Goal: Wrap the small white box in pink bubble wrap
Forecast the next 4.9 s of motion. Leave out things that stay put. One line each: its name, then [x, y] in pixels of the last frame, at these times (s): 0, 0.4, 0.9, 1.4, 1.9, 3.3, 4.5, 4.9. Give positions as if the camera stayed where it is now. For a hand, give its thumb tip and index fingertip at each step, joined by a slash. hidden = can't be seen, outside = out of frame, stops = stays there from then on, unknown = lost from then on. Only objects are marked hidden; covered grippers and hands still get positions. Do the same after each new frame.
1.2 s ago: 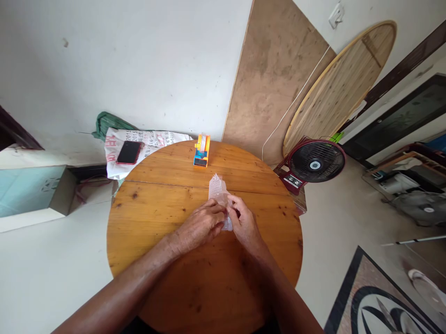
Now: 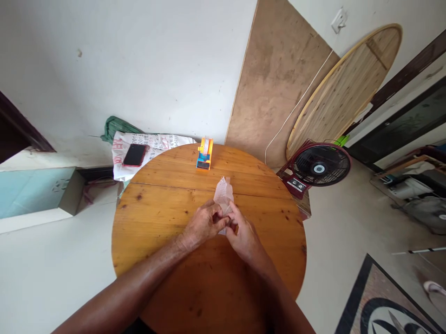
left hand: [226, 218]/[219, 221] [224, 221]/[220, 221] [223, 223]/[222, 219] [223, 223]/[223, 219] [224, 222]/[233, 211] [227, 221]/[232, 211] [225, 219]/[226, 209] [222, 215]/[214, 206]
right hand: [228, 227]/[227, 201] [237, 216]/[233, 199] [238, 195]/[237, 201] [237, 191]/[236, 195] [228, 201]/[225, 200] [227, 189]/[234, 195] [230, 193]/[233, 197] [229, 204]/[233, 208]

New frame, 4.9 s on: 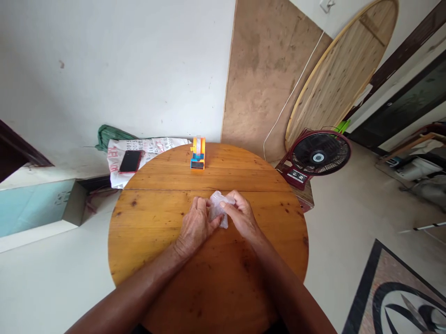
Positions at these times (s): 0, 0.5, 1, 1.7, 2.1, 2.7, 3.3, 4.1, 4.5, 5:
small white box in pink bubble wrap: [218, 208] [217, 217] [215, 218] [214, 222] [224, 210] [227, 208] [226, 212] [225, 214] [223, 215] [221, 213]
left hand: [218, 214]/[210, 205] [216, 215]/[215, 209] [212, 224]/[217, 209] [203, 226]/[222, 206] [227, 210]/[227, 206] [233, 214]/[231, 204] [233, 215]/[232, 208] [233, 216]/[229, 211] [232, 214]/[229, 211] [227, 204]/[228, 207]
right hand: [222, 203]/[227, 206] [223, 219]/[219, 222] [223, 223]/[219, 226] [227, 234]/[216, 224] [226, 221]/[225, 203] [231, 209]/[226, 199] [231, 205]/[227, 201] [232, 204]/[225, 206] [232, 206]/[224, 208] [233, 208]/[223, 202]

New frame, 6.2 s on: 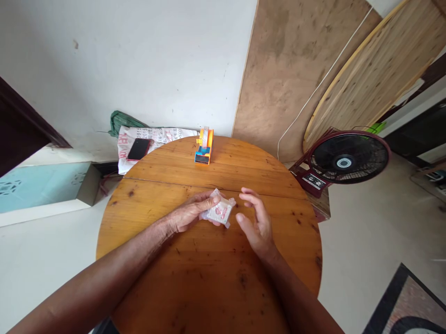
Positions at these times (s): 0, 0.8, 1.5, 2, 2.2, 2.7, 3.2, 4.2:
left hand: [221, 198]/[228, 201] [225, 205]/[228, 199] [227, 210]/[226, 197] [216, 190]/[224, 193] [221, 197]/[221, 194] [221, 203]/[221, 199] [222, 204]/[222, 197] [212, 192]/[211, 190]
right hand: [240, 216]/[240, 199] [223, 221]/[231, 195] [222, 223]/[231, 194] [224, 221]/[233, 193] [223, 220]/[231, 194] [224, 221]/[227, 198] [225, 220]/[223, 201] [244, 201]/[240, 202]

